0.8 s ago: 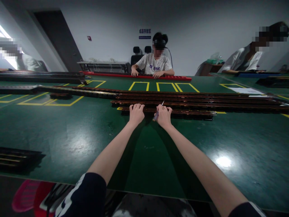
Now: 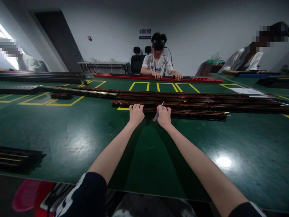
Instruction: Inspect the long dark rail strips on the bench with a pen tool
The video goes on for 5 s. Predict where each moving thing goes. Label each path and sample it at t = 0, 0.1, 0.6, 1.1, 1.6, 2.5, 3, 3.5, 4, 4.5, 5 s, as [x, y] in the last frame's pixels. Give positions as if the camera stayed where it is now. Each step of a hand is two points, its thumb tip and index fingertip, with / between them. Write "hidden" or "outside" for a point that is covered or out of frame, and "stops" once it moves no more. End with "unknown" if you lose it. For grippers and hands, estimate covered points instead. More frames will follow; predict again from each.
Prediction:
purple pen tool: [158, 113] [160, 112] [158, 113] [160, 112] [165, 108] [162, 106] [161, 106] [163, 104] stops
bundle of dark rail strips: [178, 114] [183, 114] [184, 115] [190, 115] stops
left hand: [140, 110]/[145, 107] [140, 110]/[145, 107] [139, 109]/[141, 107] [139, 107]/[141, 110] [143, 108]/[144, 114] stops
right hand: [159, 114]/[157, 111] [162, 113]/[158, 111] [157, 115]/[156, 111] [161, 114]/[158, 110] [161, 106]/[160, 105] [151, 105]/[153, 108] [151, 108]/[152, 109] [152, 106]/[154, 107] [152, 107]/[153, 108] [154, 106]/[155, 107] [155, 106]/[156, 107]

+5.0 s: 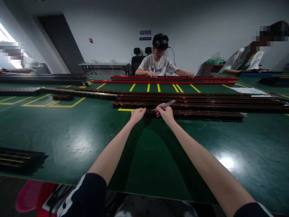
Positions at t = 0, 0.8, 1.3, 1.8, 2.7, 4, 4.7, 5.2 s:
left hand: [145, 108]/[145, 115] [141, 108]/[143, 115] [146, 109]/[146, 108] [150, 114]/[150, 109] stops

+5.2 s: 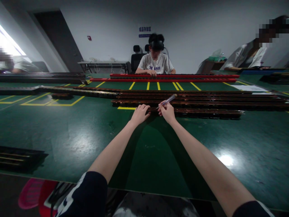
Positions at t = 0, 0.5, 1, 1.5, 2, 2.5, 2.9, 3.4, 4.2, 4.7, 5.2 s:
bundle of dark rail strips: [190, 113] [190, 113] [190, 113] [189, 113] [190, 113] [190, 113] [189, 113] [184, 113] stops
left hand: [150, 112]/[150, 108] [150, 112]/[150, 108] [149, 112]/[150, 108] [149, 112]/[150, 108] [150, 112]/[150, 108] [150, 112]/[150, 108] [149, 112]/[150, 108] [144, 111]/[150, 107] [142, 111]/[147, 108] [149, 112]/[149, 107] [150, 112]/[149, 108]

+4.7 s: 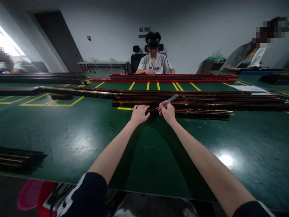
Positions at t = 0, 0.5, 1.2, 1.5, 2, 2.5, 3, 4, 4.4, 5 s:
bundle of dark rail strips: [181, 113] [181, 113] [179, 113] [176, 113] [175, 113] [173, 113] stops
left hand: [149, 112]/[149, 107] [150, 112]/[149, 108] [147, 111]/[149, 107] [145, 111]/[149, 107] [143, 111]/[149, 107] [143, 111]/[149, 107] [147, 111]/[149, 106] [150, 113]/[149, 108] stops

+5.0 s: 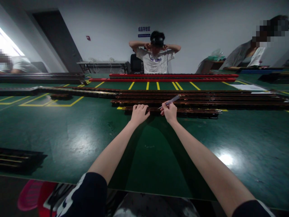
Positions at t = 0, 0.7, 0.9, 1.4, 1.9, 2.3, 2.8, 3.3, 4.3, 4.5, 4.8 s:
bundle of dark rail strips: [171, 112] [167, 112] [165, 112] stops
left hand: [149, 111]/[148, 107] [145, 110]/[148, 106] stops

